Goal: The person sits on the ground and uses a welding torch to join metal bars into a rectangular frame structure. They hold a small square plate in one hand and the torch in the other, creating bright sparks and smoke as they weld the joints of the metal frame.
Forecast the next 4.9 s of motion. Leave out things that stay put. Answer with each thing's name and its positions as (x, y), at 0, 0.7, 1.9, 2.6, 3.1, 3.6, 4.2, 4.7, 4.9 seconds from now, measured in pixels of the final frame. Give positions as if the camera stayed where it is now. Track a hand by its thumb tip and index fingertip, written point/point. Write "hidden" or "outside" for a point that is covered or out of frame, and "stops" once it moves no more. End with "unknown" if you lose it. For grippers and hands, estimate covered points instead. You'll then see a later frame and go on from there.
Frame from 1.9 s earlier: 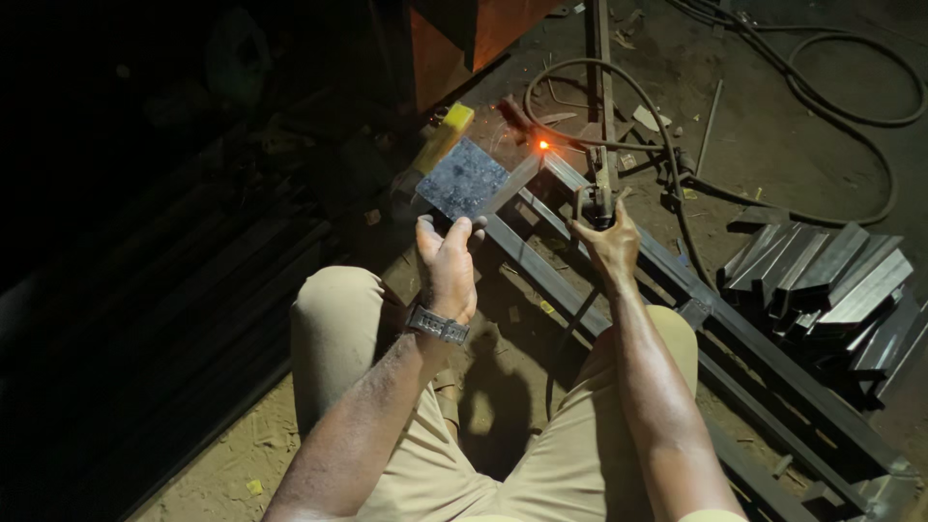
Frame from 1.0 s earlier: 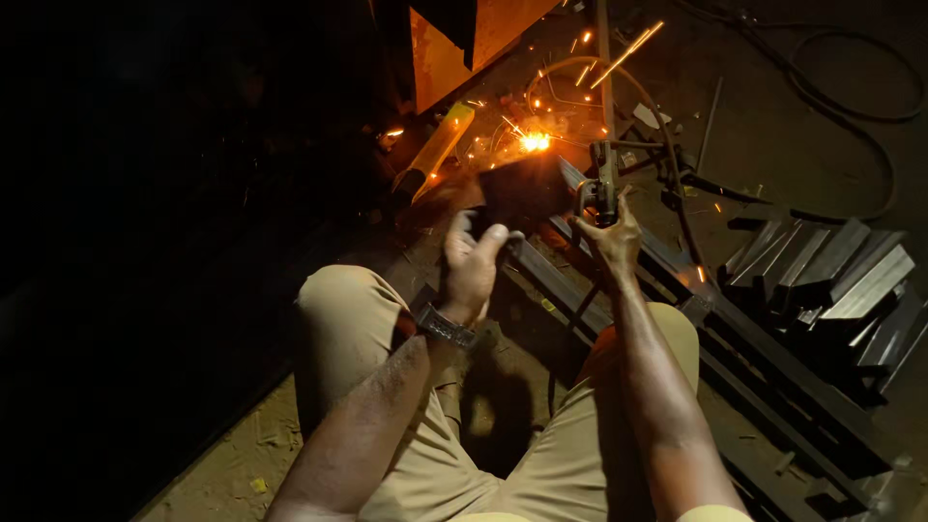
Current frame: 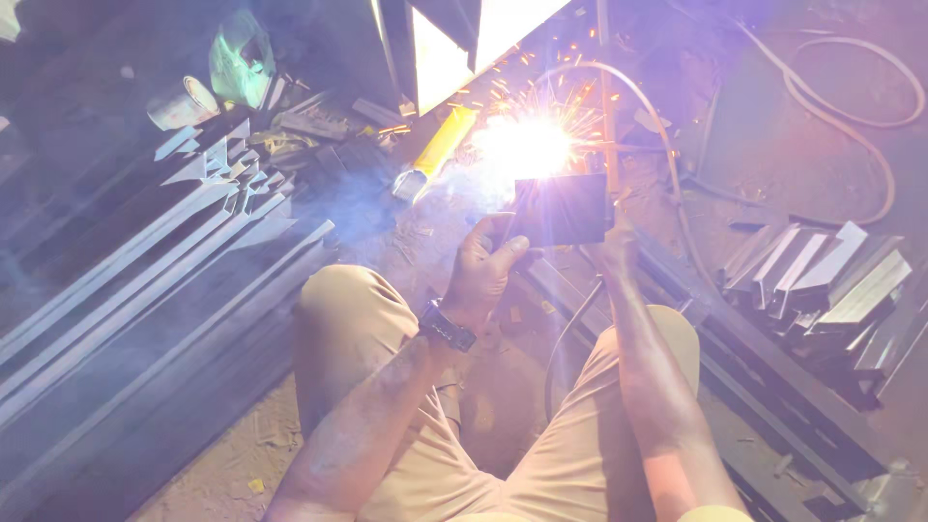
dark square welding glass plate: (560, 210) (469, 193) (461, 193) (542, 216) (452, 195) (539, 213) (457, 192) (521, 213) (555, 227)
welding torch (electrode holder with cable): (593, 206) (584, 199) (582, 200) (576, 200) (572, 199) (574, 201) (576, 202) stops
left hand: (524, 242)/(522, 218) (465, 230)/(456, 221) (458, 233)/(441, 223) (509, 249)/(500, 223) (449, 234)/(434, 223) (505, 247)/(500, 224) (450, 233)/(439, 221) (494, 243)/(490, 221) (515, 254)/(514, 229)
right hand: (575, 224)/(620, 194) (559, 230)/(607, 197) (559, 230)/(605, 199) (565, 219)/(601, 194) (554, 231)/(596, 201) (563, 220)/(595, 197) (557, 231)/(601, 201) (559, 232)/(604, 201) (575, 229)/(607, 202)

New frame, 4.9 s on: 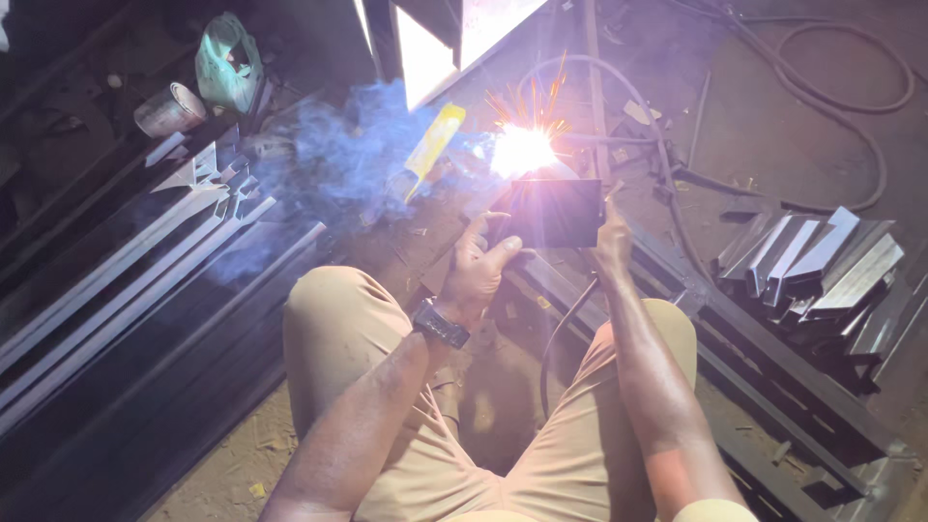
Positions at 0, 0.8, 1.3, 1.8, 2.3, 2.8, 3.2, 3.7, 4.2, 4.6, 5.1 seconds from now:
dark square welding glass plate: (555, 213) (459, 188) (546, 215) (454, 188) (505, 198) (508, 201) (451, 190) (544, 215) (443, 193) (515, 202) (478, 196)
left hand: (517, 243)/(514, 217) (451, 228)/(435, 216) (510, 244)/(506, 221) (449, 228)/(436, 219) (484, 231)/(475, 217) (485, 236)/(478, 216) (447, 228)/(431, 218) (506, 243)/(502, 220) (441, 231)/(423, 221) (485, 239)/(481, 217) (465, 231)/(451, 216)
right hand: (575, 217)/(606, 189) (558, 227)/(601, 196) (562, 215)/(589, 189) (552, 224)/(599, 191) (555, 222)/(600, 188) (553, 220)/(600, 186) (553, 221)/(594, 189) (563, 219)/(588, 185) (552, 225)/(594, 186) stops

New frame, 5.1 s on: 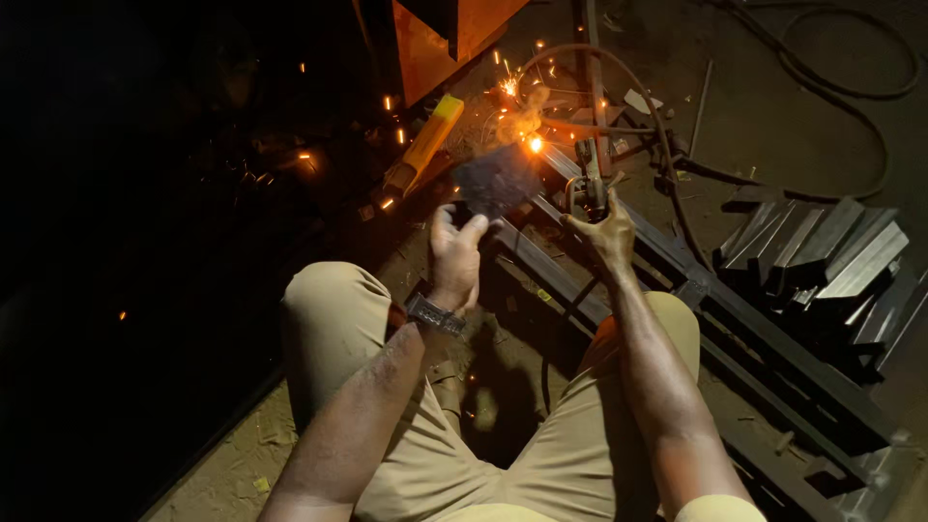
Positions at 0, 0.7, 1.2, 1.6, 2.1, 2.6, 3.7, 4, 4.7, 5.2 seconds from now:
dark square welding glass plate: (497, 180) (549, 197) (493, 172) (492, 175) (485, 173) (478, 170) (447, 183) (445, 207) (467, 196) (543, 223)
welding torch (electrode holder with cable): (592, 188) (597, 187) (586, 185) (589, 188) (588, 189) (587, 190) (585, 197) (576, 198) (567, 196) (566, 182)
left hand: (481, 214)/(468, 198) (515, 231)/(510, 207) (475, 208)/(460, 195) (477, 214)/(469, 200) (526, 227)/(520, 216) (472, 212)/(462, 198) (442, 221)/(422, 206) (442, 240)/(433, 231) (460, 239)/(448, 227) (510, 254)/(505, 232)
right hand: (569, 213)/(614, 176) (573, 215)/(611, 187) (567, 216)/(611, 186) (564, 216)/(614, 181) (582, 210)/(604, 190) (564, 220)/(607, 189) (562, 226)/(599, 196) (556, 229)/(602, 194) (553, 238)/(593, 193) (598, 204)/(589, 230)

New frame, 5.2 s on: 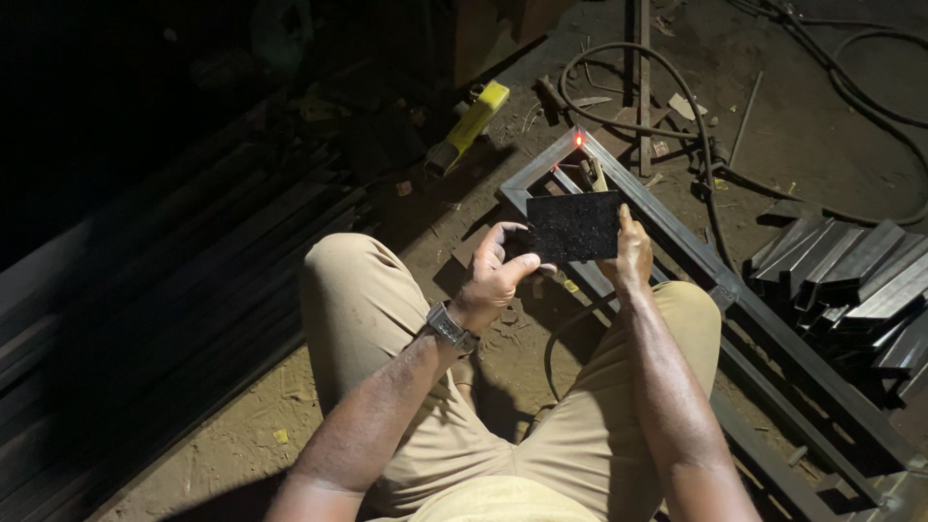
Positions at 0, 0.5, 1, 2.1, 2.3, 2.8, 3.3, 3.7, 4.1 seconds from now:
dark square welding glass plate: (574, 228) (576, 224) (468, 192) (487, 194) (490, 194) (525, 205) (560, 223) (471, 199) (507, 200)
welding torch (electrode holder with cable): (599, 184) (598, 196) (598, 208) (603, 210) (604, 210) (595, 207) (590, 207) stops
left hand: (536, 255)/(534, 232) (538, 258)/(533, 232) (470, 231)/(454, 219) (516, 248)/(508, 220) (482, 237)/(470, 215) (500, 238)/(483, 212) (525, 259)/(519, 231) (468, 236)/(457, 224) (491, 242)/(484, 223)
right hand: (629, 210)/(616, 235) (591, 240)/(636, 206) (580, 244)/(626, 208) (606, 234)/(620, 222) (583, 244)/(633, 209) (576, 246)/(620, 206) (591, 230)/(617, 215) (570, 245)/(616, 206) (570, 246)/(616, 206)

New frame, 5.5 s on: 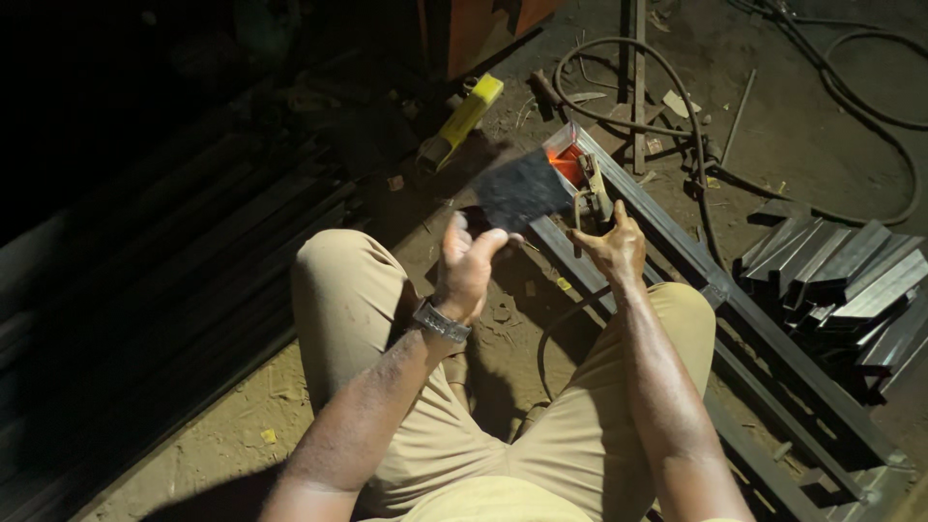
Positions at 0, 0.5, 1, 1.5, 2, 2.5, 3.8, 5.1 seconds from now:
dark square welding glass plate: (521, 190) (582, 221) (474, 184) (475, 188) (566, 206) (488, 181) (552, 207) hidden
left hand: (500, 230)/(495, 208) (541, 252)/(537, 222) (471, 224)/(459, 210) (472, 227)/(459, 216) (528, 249)/(523, 222) (483, 227)/(448, 207) (523, 244)/(515, 223) (510, 242)/(503, 217)
right hand: (570, 235)/(622, 199) (605, 225)/(623, 215) (577, 235)/(623, 201) (570, 235)/(615, 199) (578, 235)/(623, 205) (584, 230)/(618, 201) (580, 239)/(625, 203) (592, 221)/(603, 213)

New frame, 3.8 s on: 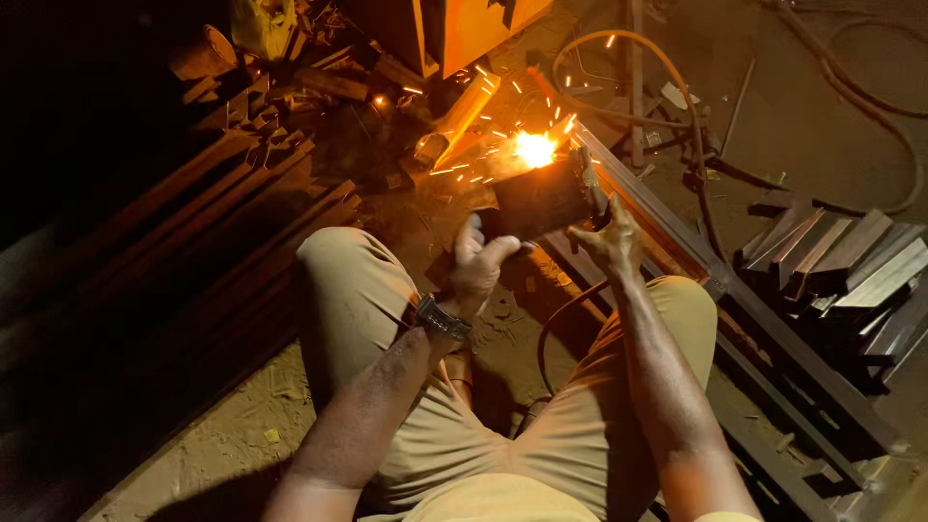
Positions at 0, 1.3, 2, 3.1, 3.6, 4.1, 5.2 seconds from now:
dark square welding glass plate: (541, 199) hidden (470, 183) (423, 204) (433, 195) (509, 200) (449, 193)
welding torch (electrode holder with cable): (593, 193) hidden (577, 188) (566, 196) (560, 195) (566, 204) (556, 211)
left hand: (514, 238)/(504, 217) (500, 236)/(492, 211) (467, 220)/(455, 209) (426, 237)/(411, 234) (438, 229)/(426, 222) (488, 235)/(480, 217) (449, 227)/(438, 219)
right hand: (572, 229)/(616, 190) (584, 210)/(594, 201) (558, 226)/(602, 186) (556, 238)/(592, 190) (554, 240)/(584, 189) (561, 246)/(594, 196) (547, 254)/(586, 212)

